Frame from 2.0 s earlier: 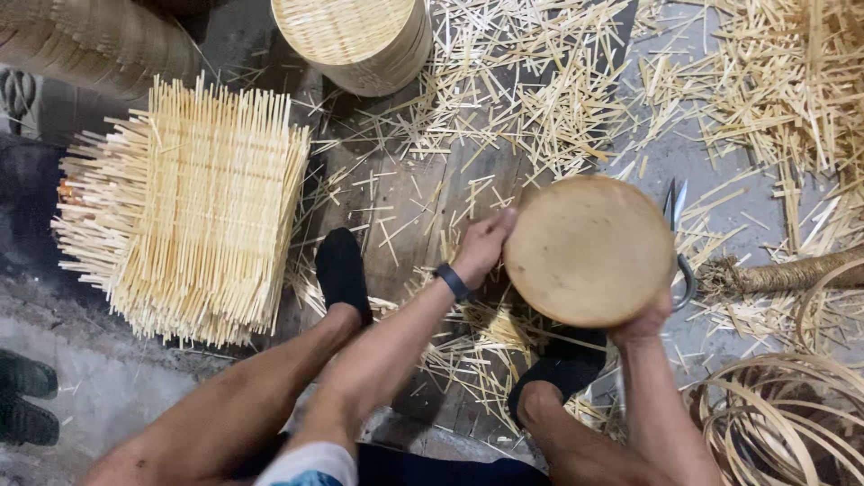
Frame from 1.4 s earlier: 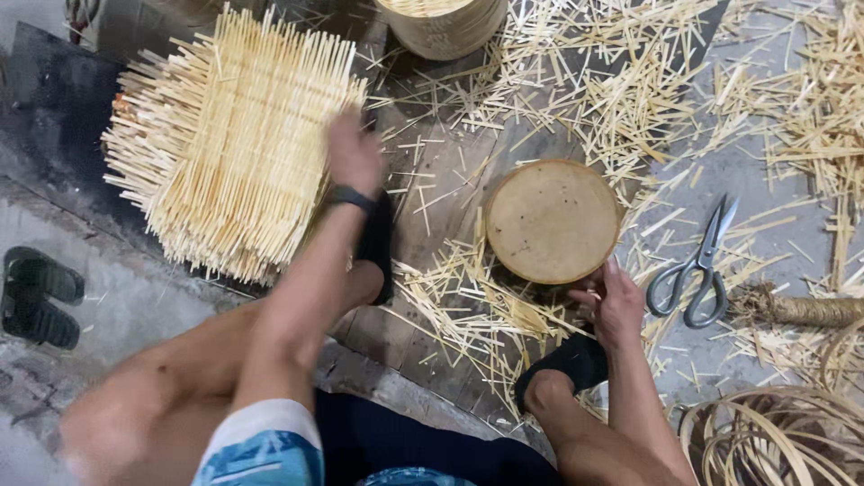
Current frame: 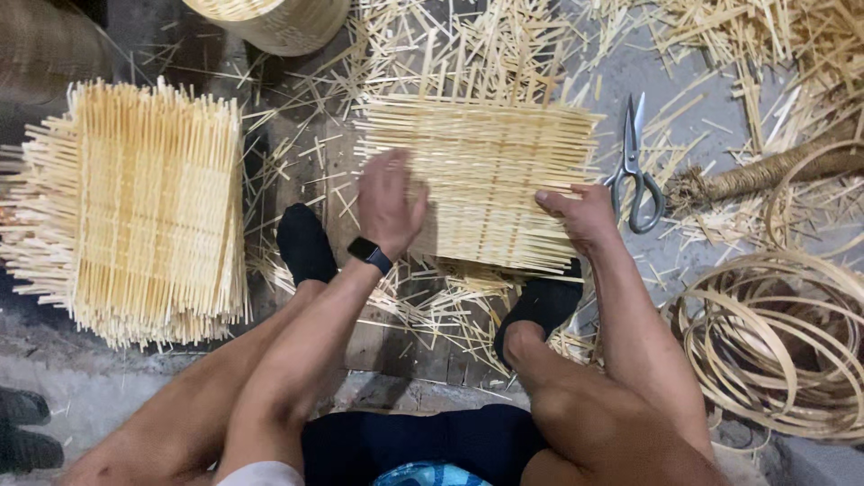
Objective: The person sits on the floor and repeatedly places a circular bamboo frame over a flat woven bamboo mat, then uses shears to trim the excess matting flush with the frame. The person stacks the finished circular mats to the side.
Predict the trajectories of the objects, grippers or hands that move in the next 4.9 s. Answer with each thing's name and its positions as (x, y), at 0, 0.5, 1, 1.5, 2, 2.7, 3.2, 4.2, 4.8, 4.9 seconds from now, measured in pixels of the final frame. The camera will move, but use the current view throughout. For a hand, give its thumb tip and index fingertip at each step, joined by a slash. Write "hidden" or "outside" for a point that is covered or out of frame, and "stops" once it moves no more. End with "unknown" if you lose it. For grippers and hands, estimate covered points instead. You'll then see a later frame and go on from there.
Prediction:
woven bamboo mat: (479, 182) (476, 163) (471, 162) (478, 157) (461, 176) stops
thin bamboo hoop: (821, 205) (821, 205) (822, 203) (827, 196) (617, 180) (496, 192) (474, 165) (472, 168) stops
left hand: (431, 187)/(418, 152) (461, 240)/(496, 185) (459, 238)/(494, 182) (460, 237)/(493, 180) (498, 88)/(542, 88) (377, 143)/(373, 189) (404, 159)/(401, 150) stops
right hand: (538, 196)/(540, 187) (565, 185)/(569, 175) (740, 210)/(748, 203) (749, 196)/(743, 190) (796, 141)/(766, 81) (618, 134)/(614, 179) (542, 168)/(551, 159) (535, 171)/(545, 164) (536, 180)/(541, 168) (536, 180)/(541, 167)

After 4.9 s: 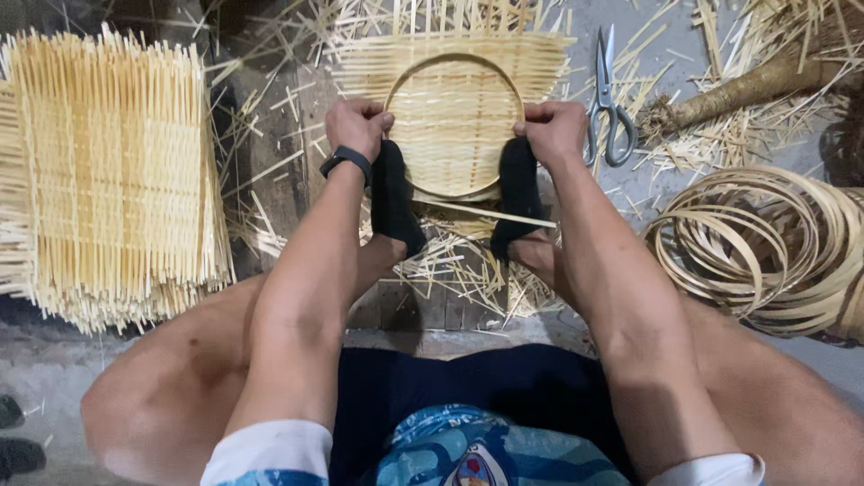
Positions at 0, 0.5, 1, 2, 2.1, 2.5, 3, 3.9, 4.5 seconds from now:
thin bamboo hoop: (454, 126) (455, 124) (468, 106) (454, 124) (450, 127) (452, 129) (450, 138) (456, 126) (454, 134)
left hand: (387, 118)/(379, 109) (390, 117)/(385, 111) (485, 33)/(473, 6) (389, 127)/(383, 111) (387, 132)/(382, 115) (388, 135)/(380, 123) (387, 127)/(382, 129) (453, 62)/(453, 56) (451, 59)/(440, 77)
right hand: (521, 127)/(524, 114) (519, 122)/(524, 109) (530, 53)/(524, 14) (521, 117)/(527, 109) (519, 116)/(523, 112) (520, 118)/(524, 114) (517, 126)/(521, 120) (459, 123)/(459, 89) (493, 55)/(498, 52)

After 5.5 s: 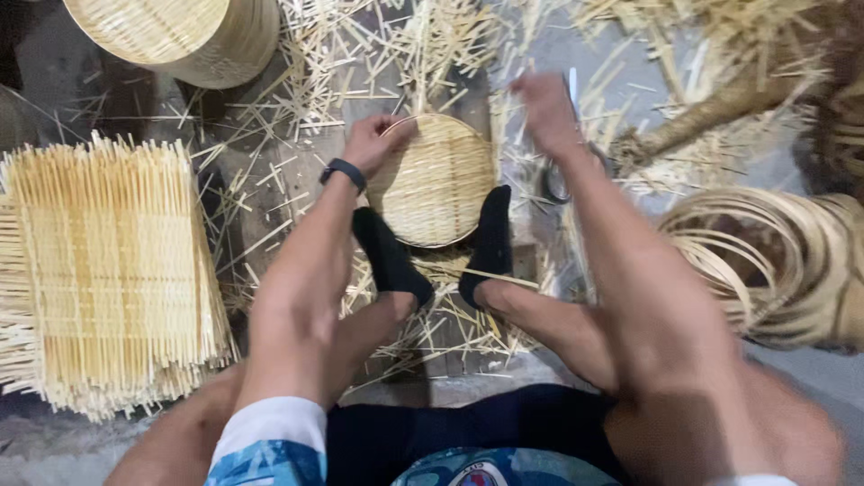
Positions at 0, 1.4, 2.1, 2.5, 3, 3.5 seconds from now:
woven bamboo mat: (432, 178) (438, 184) (427, 186) (439, 194) (435, 188) (438, 195)
thin bamboo hoop: (432, 180) (436, 186) (424, 186) (437, 192) (435, 188) (438, 197)
large metal shears: (575, 138) (582, 158) (520, 174) (514, 181) (524, 167) (513, 175)
left hand: (412, 123)/(407, 119) (454, 218)/(434, 148) (438, 216)/(423, 154) (434, 234)/(450, 166) (454, 209)/(398, 161) (454, 230)/(409, 162)
right hand: (521, 90)/(512, 84) (555, 184)/(570, 197) (511, 203)/(541, 214) (532, 201)/(546, 190) (536, 184)/(554, 170) (523, 193)/(541, 175)

